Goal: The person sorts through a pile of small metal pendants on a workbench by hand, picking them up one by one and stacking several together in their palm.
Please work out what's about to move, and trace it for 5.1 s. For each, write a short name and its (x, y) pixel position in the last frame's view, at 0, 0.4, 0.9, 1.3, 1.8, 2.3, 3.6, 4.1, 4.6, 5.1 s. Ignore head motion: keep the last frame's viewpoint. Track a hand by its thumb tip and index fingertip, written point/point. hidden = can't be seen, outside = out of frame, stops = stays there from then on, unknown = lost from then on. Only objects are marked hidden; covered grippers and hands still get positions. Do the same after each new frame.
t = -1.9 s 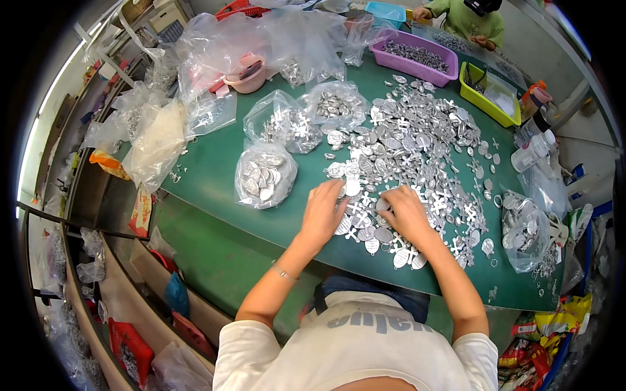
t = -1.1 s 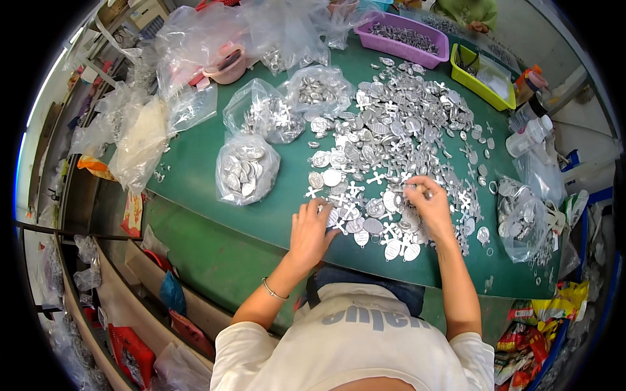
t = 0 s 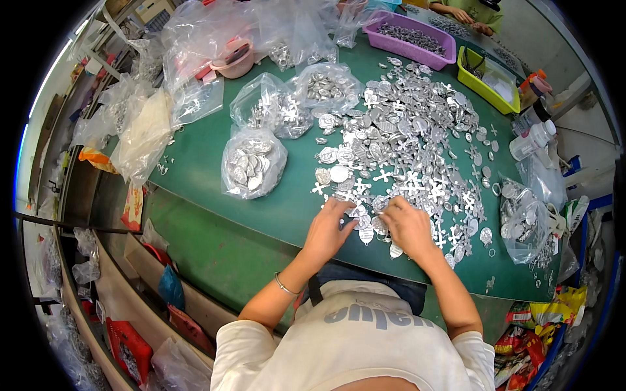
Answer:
stack of oval silver pendants: hidden hidden hidden (324, 198) (376, 265) (349, 232) (331, 208) (338, 196) (340, 203) (343, 210)
small stack of oval silver pendants: (436, 219) (438, 228) (445, 224) (450, 222) (444, 221) (456, 234) hidden (430, 256) (453, 251) (452, 240)
left hand: (354, 222)/(354, 207) (351, 217)/(358, 208) (342, 200)/(343, 194) (321, 180)/(332, 173) (390, 243)/(391, 251) (365, 235)/(362, 221) (323, 189)/(330, 188) (345, 194)/(352, 189) (335, 187)/(346, 171) (365, 243)/(363, 221)
right hand: (380, 220)/(388, 215) (429, 214)/(423, 203) (424, 222)/(425, 215) (443, 212)/(443, 211) (437, 219)/(444, 207) (463, 221)/(458, 215) (409, 263)/(422, 243) (411, 257)/(424, 242) (450, 233)/(447, 227) (423, 235)/(434, 223)

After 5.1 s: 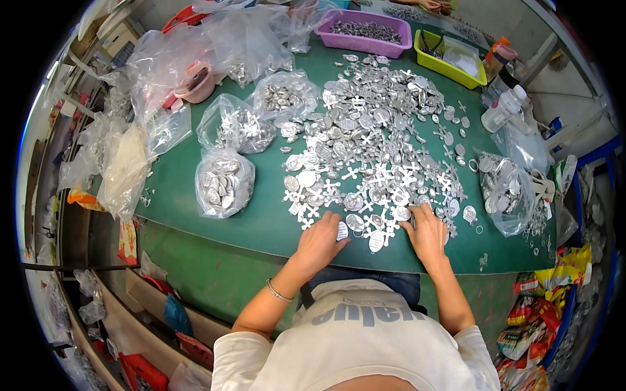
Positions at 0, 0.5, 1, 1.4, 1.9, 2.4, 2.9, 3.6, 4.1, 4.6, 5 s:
stack of oval silver pendants: (317, 213) (321, 219) (362, 242) (348, 226) (222, 165) hidden hidden hidden hidden hidden hidden
small stack of oval silver pendants: (433, 224) (430, 214) (389, 220) hidden hidden hidden hidden hidden hidden hidden hidden
pile of silver medals and crosses: (374, 146) (374, 146) (374, 146) (374, 146) (374, 146) (374, 146) (374, 136) (375, 132) (375, 133) stops
left hand: (346, 241)/(339, 220) (330, 224)/(337, 211) (360, 220)/(377, 220) (344, 203)/(363, 202) (227, 164)/(223, 155) (249, 186)/(248, 176) (334, 142)/(318, 125) (340, 156)/(332, 130) (347, 180)/(344, 155) (348, 178)/(350, 159) (346, 164)/(349, 143)
right hand: (404, 224)/(412, 211) (433, 207)/(427, 208) (377, 220)/(376, 204) (336, 243)/(340, 211) (393, 207)/(393, 197) (393, 192)/(395, 173) (341, 141)/(347, 118) (340, 145)/(347, 120) (348, 162)/(347, 136) (370, 161)/(373, 139) (359, 164)/(362, 138)

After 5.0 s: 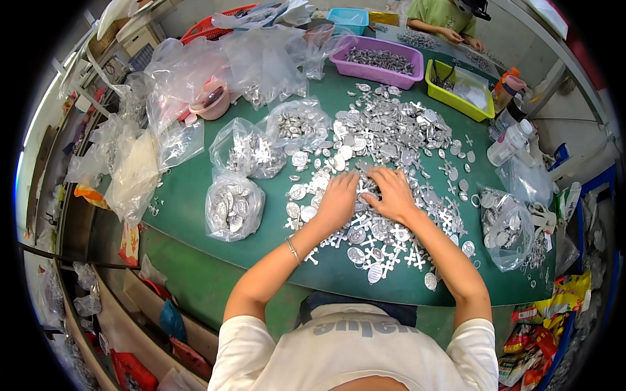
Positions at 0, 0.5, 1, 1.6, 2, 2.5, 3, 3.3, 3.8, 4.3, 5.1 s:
stack of oval silver medals: hidden hidden hidden hidden hidden hidden hidden (349, 222) (344, 232) (340, 241) (350, 261)
small stack of oval silver medals: hidden hidden hidden hidden hidden (409, 242) (429, 233) (425, 234) (445, 234) (390, 251) hidden
pile of silver medals and crosses: (382, 171) (383, 170) (382, 188) (383, 194) stops
left hand: (353, 196)/(357, 175) (352, 201)/(358, 180) (359, 236)/(375, 217) (351, 242)/(363, 227) (356, 227)/(363, 214) (360, 240)/(366, 224) (356, 235)/(368, 224) (345, 222)/(353, 209) (366, 256)/(362, 235) (343, 225)/(353, 221) (366, 268)/(359, 262)
right hand: (365, 196)/(370, 171) (366, 198)/(371, 179) (387, 248)/(387, 229) (424, 247)/(424, 239) (382, 254)/(389, 235) (403, 245)/(411, 232) (422, 235)/(427, 226) (420, 234)/(425, 225) (451, 220)/(443, 218) (384, 252)/(391, 242) (406, 228)/(409, 228)

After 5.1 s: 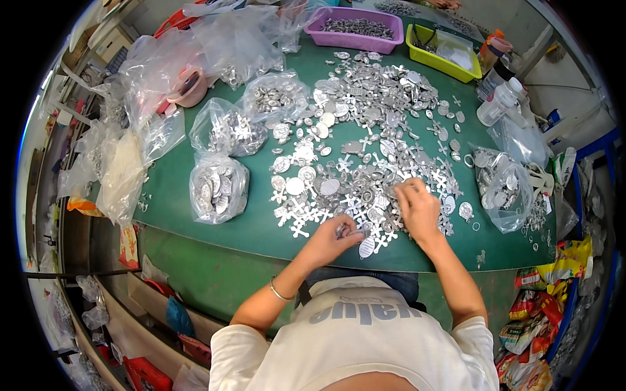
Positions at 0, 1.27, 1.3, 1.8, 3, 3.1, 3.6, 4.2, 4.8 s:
stack of oval silver medals: (342, 231) hidden hidden (287, 193) (294, 198) (291, 194) hidden hidden hidden
small stack of oval silver medals: hidden (385, 211) (389, 210) (377, 205) (371, 157) (358, 161) hidden hidden hidden
left hand: (360, 237)/(353, 231) (327, 194)/(325, 183) (327, 193)/(325, 183) (277, 173)/(289, 169) (290, 177)/(291, 181) (299, 179)/(297, 178) (298, 194)/(290, 182) (304, 224)/(306, 218) (286, 192)/(275, 174)
right hand: (397, 192)/(401, 191) (381, 214)/(385, 203) (383, 213)/(386, 201) (363, 184)/(356, 189) (354, 157)/(355, 156) (347, 165)/(347, 160) (311, 177)/(321, 171) (349, 202)/(343, 195) (311, 170)/(307, 151)

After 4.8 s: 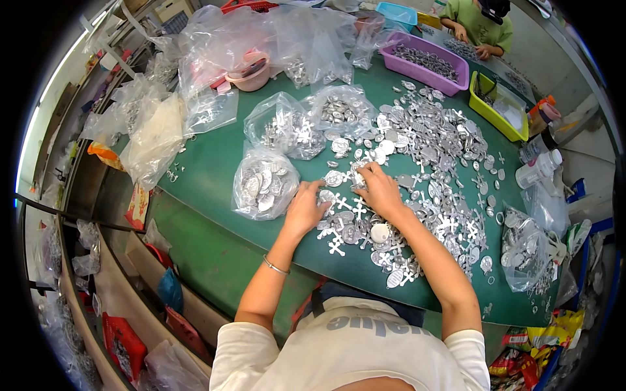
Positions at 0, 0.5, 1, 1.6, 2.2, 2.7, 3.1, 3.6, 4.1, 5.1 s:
stack of oval silver medals: hidden (319, 200) (319, 224) (306, 232) (334, 242) (372, 256) (402, 266) (391, 286) (392, 291) (389, 296)
small stack of oval silver medals: hidden (387, 209) (421, 238) (412, 224) (402, 210) hidden hidden hidden hidden hidden
left hand: (328, 205)/(322, 184) (329, 204)/(323, 195) (313, 204)/(329, 199) (302, 212)/(312, 214) (340, 227)/(343, 212) (402, 238)/(417, 242) (400, 239)/(417, 250) (401, 264)/(407, 277) (405, 273)/(406, 284) (405, 283)/(410, 285)
right hand: (359, 190)/(359, 171) (375, 214)/(372, 211) (409, 222)/(403, 220) (353, 217)/(346, 213) (400, 210)/(398, 199) (394, 261)/(403, 248) (430, 256)/(445, 236) (443, 258)/(451, 243) (445, 255)/(455, 246) (442, 211)/(447, 206)

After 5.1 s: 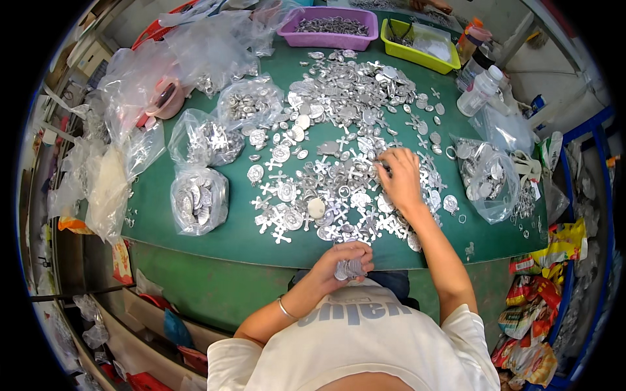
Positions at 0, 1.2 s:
stack of oval silver medals: (348, 269) (349, 253)
left hand: (360, 250)/(367, 251) (347, 231)/(364, 225)
right hand: (379, 166)/(382, 159) (379, 213)/(379, 206)

